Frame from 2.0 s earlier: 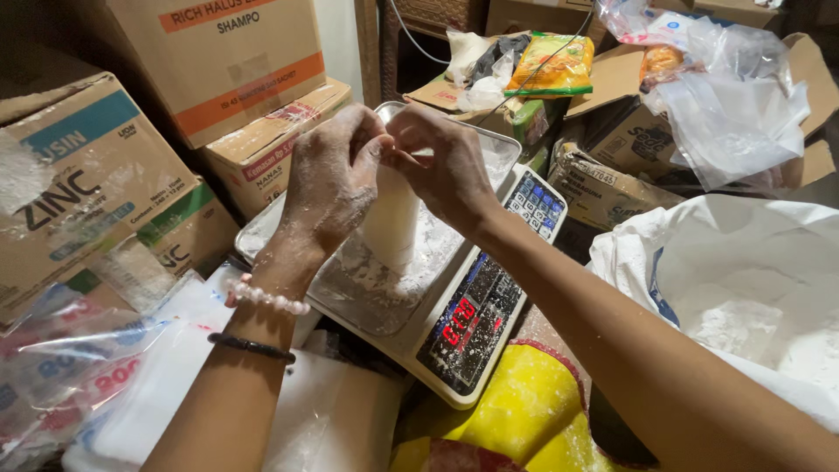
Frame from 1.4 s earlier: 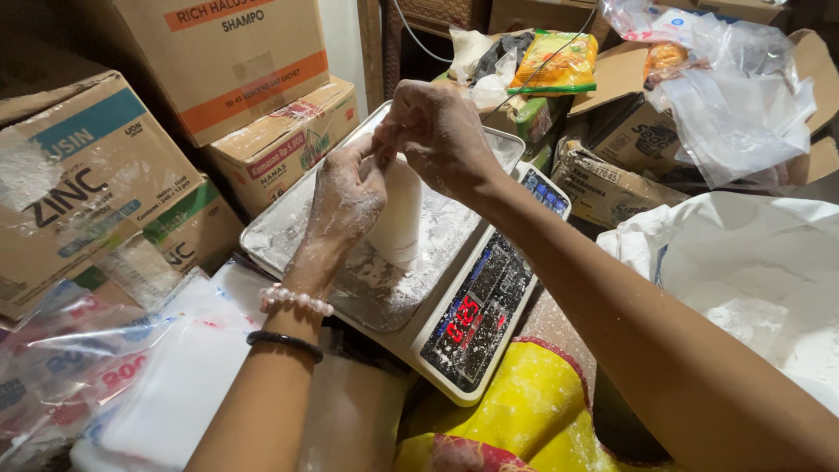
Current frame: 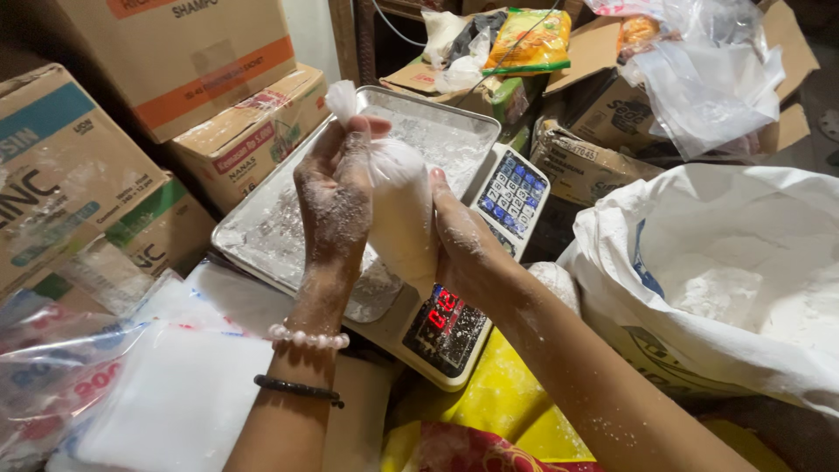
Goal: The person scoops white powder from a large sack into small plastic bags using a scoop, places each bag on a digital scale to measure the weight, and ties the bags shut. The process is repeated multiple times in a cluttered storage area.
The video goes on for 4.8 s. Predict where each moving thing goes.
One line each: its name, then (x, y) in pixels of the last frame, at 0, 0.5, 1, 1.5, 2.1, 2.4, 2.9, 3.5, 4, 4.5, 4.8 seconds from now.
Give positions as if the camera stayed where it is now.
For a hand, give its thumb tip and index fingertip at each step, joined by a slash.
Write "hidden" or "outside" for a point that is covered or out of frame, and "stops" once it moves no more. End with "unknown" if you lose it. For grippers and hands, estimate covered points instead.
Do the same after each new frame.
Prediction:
knotted plastic bag of white powder: (400, 207) (482, 205) (594, 221) (783, 278) outside outside hidden hidden hidden hidden hidden
left hand: (360, 122)/(383, 123) (429, 120)/(483, 122) (566, 143)/(604, 137) (763, 218)/(753, 220) outside outside outside (751, 278)/(760, 265) (486, 240)/(494, 238) (284, 310)/(282, 321) (282, 323)/(284, 333)
right hand: (436, 171)/(390, 184) (530, 179)/(473, 184) (664, 202)/(572, 185) outside/(746, 236) outside outside outside outside/(758, 234) (572, 230)/(494, 222) (355, 444)/(312, 426) (353, 452)/(314, 443)

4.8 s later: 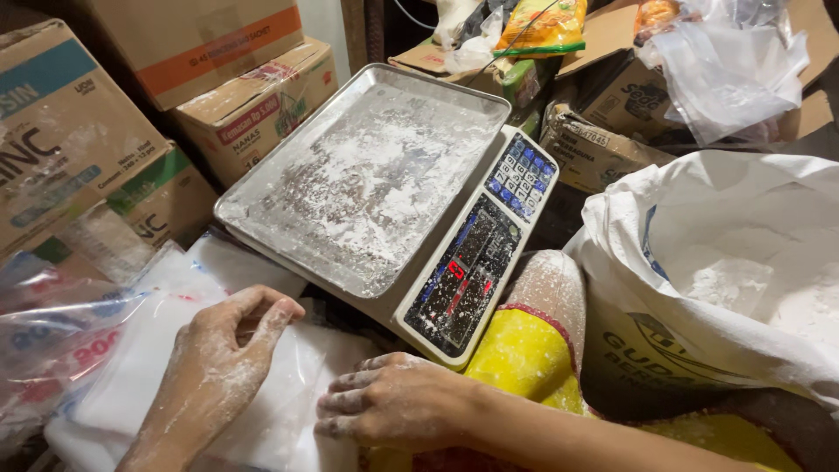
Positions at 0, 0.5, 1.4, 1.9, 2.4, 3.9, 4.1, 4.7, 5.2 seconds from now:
clear plastic bag: (304, 387) (298, 395) (362, 236) (371, 200) (347, 172) (313, 208) (311, 204) (332, 183) (322, 165)
clear plastic bag: hidden hidden (322, 336) (250, 299) (153, 365) (132, 372) (132, 372) (132, 372) hidden
left hand: (286, 305)/(287, 314) (292, 320)/(290, 341) (325, 321)/(332, 314) (250, 299)/(260, 301) (178, 392)/(152, 378) (290, 180)/(274, 224) (298, 164)/(286, 217) (336, 192)/(296, 231) (274, 184)/(268, 206)
right hand: (356, 434)/(317, 425) (328, 428)/(347, 412) (373, 153)/(390, 186) (434, 85)/(434, 114) (379, 59)/(387, 92) (296, 228)/(287, 182) (307, 226)/(301, 175) (370, 158)/(353, 147) (388, 151)/(354, 131)

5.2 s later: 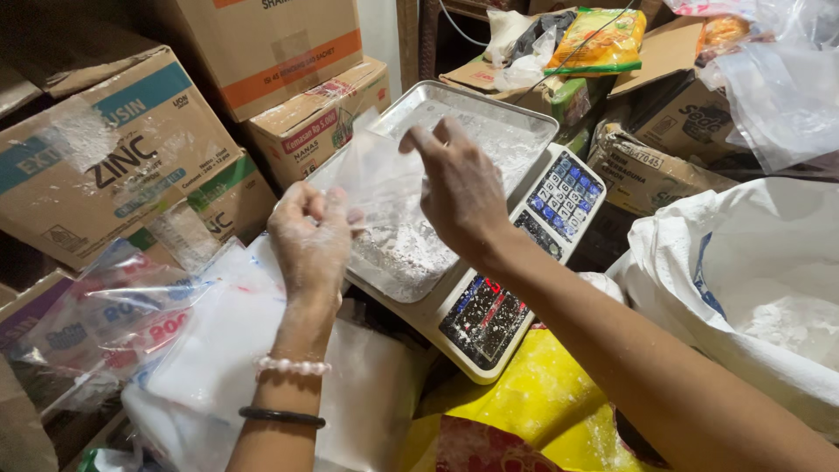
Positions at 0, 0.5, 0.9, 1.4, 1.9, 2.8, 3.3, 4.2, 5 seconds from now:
clear plastic bag: (378, 177) (360, 178) (373, 194) (372, 198) (388, 195) (449, 188) (487, 192) (717, 195) outside
powder-coated clear plastic scoop: (791, 323) (791, 323) (791, 323) (791, 323) (791, 323) (791, 323) (791, 323) (791, 323) (811, 359)
left hand: (334, 192)/(328, 211) (314, 189)/(317, 190) (315, 176)/(340, 173) (320, 188)/(323, 185) (318, 151)/(373, 149) (418, 209)/(441, 149) (451, 203)/(480, 160) (662, 193)/(696, 147) outside
right hand: (438, 167)/(409, 148) (408, 165)/(399, 159) (394, 166)/(383, 174) (408, 171)/(400, 183) (444, 141)/(418, 149) (473, 181)/(473, 166) (496, 221)/(503, 167) (754, 186)/(739, 165) (754, 305)/(767, 281)

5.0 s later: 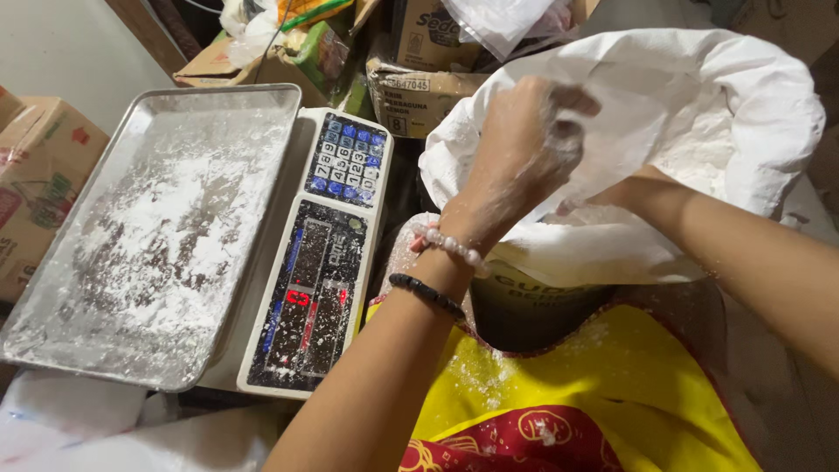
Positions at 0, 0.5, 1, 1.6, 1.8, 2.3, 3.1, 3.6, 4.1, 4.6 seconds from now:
clear plastic bag: (606, 138) (568, 156) (566, 163) (553, 159) (554, 156) (556, 157) (574, 160) (579, 163) (578, 165) (567, 164)
powder-coated clear plastic scoop: (596, 214) (603, 210) (590, 207) (618, 194) (639, 159) (702, 68) (658, 85) (655, 78) (651, 77) (696, 66)
left hand: (564, 129)/(593, 105) (525, 153)/(543, 116) (526, 164)/(538, 123) (523, 163)/(528, 123) (523, 155)/(528, 114) (520, 146)/(532, 123) (578, 138)/(576, 112) (599, 122)/(593, 99) (598, 124)/(586, 97) (568, 140)/(545, 98)
right hand: (539, 190)/(545, 160) (575, 182)/(578, 117) (574, 233)/(597, 195) (607, 159)/(591, 165) (636, 108)/(616, 125) (772, 16)/(752, 37) (647, 31)/(655, 19) (683, 40)/(688, 27) (680, 64)/(689, 30) (693, 78)/(718, 26)

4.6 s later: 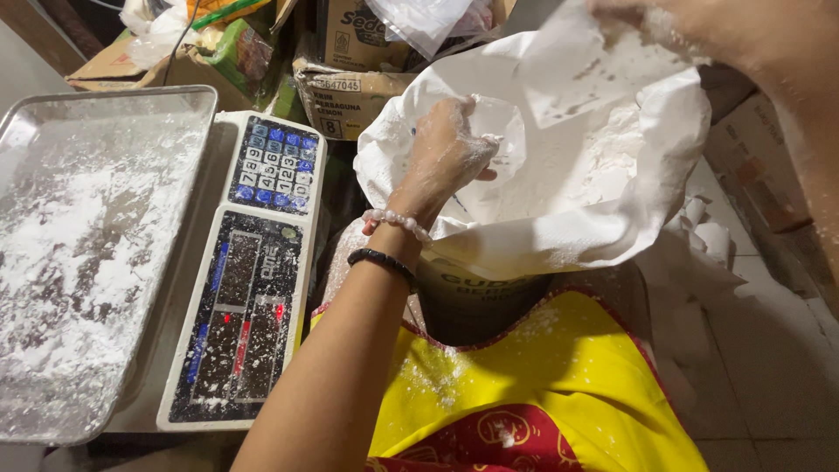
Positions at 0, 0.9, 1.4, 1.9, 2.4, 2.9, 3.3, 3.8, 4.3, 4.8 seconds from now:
clear plastic bag: (494, 164) (472, 165) (469, 166) (476, 170) (481, 177) (481, 178) (482, 180) (488, 175) (490, 179) (489, 168)
powder-coated clear plastic scoop: (596, 66) (526, 204) (570, 151) (597, 80) (540, 99) (521, 90) (534, 94) (563, 162) (541, 184) (520, 205)
left hand: (492, 140)/(468, 99) (457, 153)/(449, 109) (462, 148)/(453, 112) (471, 146)/(460, 109) (481, 151)/(470, 129) (470, 154)/(470, 113) (469, 157)/(468, 119) (466, 162)/(464, 119) (475, 156)/(477, 135) (469, 128)/(459, 121)
right hand: (597, 78)/(615, 28) (509, 212)/(503, 200) (592, 122)/(567, 114) (665, 56)/(637, 42) (543, 51)/(552, 45) (525, 50)/(533, 16) (575, 44)/(582, 25) (556, 127)/(567, 87) (526, 144)/(516, 156) (545, 89)/(529, 100)

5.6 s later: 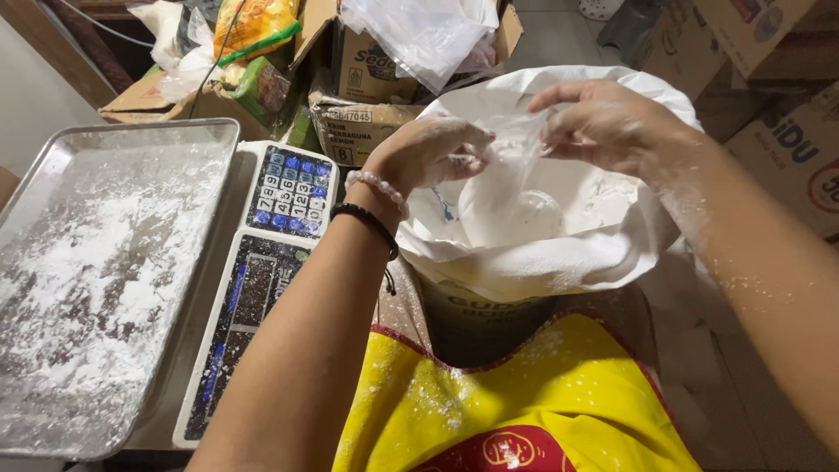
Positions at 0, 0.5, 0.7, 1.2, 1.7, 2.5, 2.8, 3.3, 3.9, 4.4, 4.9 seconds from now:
clear plastic bag: (498, 186) (491, 177) (489, 183) (484, 202) (479, 187) (436, 164) (404, 148) (265, 123) outside outside outside
left hand: (488, 146)/(491, 138) (461, 127)/(480, 113) (458, 144)/(482, 136) (464, 160)/(466, 148) (463, 134)/(464, 109) (413, 65)/(415, 61) outside outside outside outside outside
right hand: (541, 137)/(525, 120) (557, 124)/(516, 113) (541, 134)/(507, 127) (517, 175)/(484, 153) (536, 132)/(498, 111) (490, 64)/(444, 35) outside outside outside outside outside

